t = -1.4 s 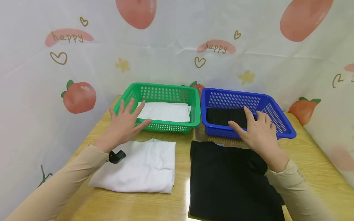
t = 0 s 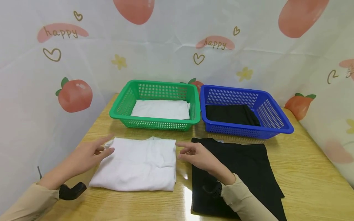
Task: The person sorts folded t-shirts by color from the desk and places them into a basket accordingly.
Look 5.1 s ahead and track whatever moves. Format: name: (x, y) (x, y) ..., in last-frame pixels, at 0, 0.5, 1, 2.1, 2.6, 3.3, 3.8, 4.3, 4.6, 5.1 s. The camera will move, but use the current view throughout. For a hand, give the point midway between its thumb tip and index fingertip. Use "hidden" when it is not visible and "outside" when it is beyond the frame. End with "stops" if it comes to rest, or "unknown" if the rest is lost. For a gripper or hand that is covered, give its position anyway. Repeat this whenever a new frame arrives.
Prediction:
folded white t-shirt: (140, 164) (140, 164) (140, 164) (145, 152) (155, 109) (159, 104) (162, 105) stops
left hand: (111, 144) (110, 150) (113, 152) (113, 138) (122, 98) (135, 92) (153, 99) (179, 128) (186, 146) (193, 151)
right hand: (175, 151) (166, 156) (163, 158) (173, 143) (183, 100) (179, 98) (193, 97) (249, 116) (268, 143) (277, 155)

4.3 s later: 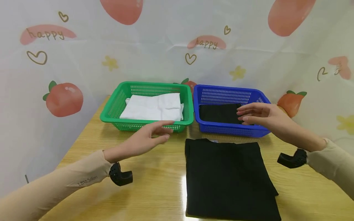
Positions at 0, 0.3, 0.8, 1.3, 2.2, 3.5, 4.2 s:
folded black t-shirt: (228, 178) (228, 178) (228, 178) (228, 178) (230, 174) (237, 117) (237, 104)
left hand: (171, 130) (179, 148) (187, 153) (196, 157) (198, 156) (203, 100) (205, 88)
right hand: (242, 116) (261, 142) (271, 154) (263, 161) (257, 156) (272, 106) (267, 92)

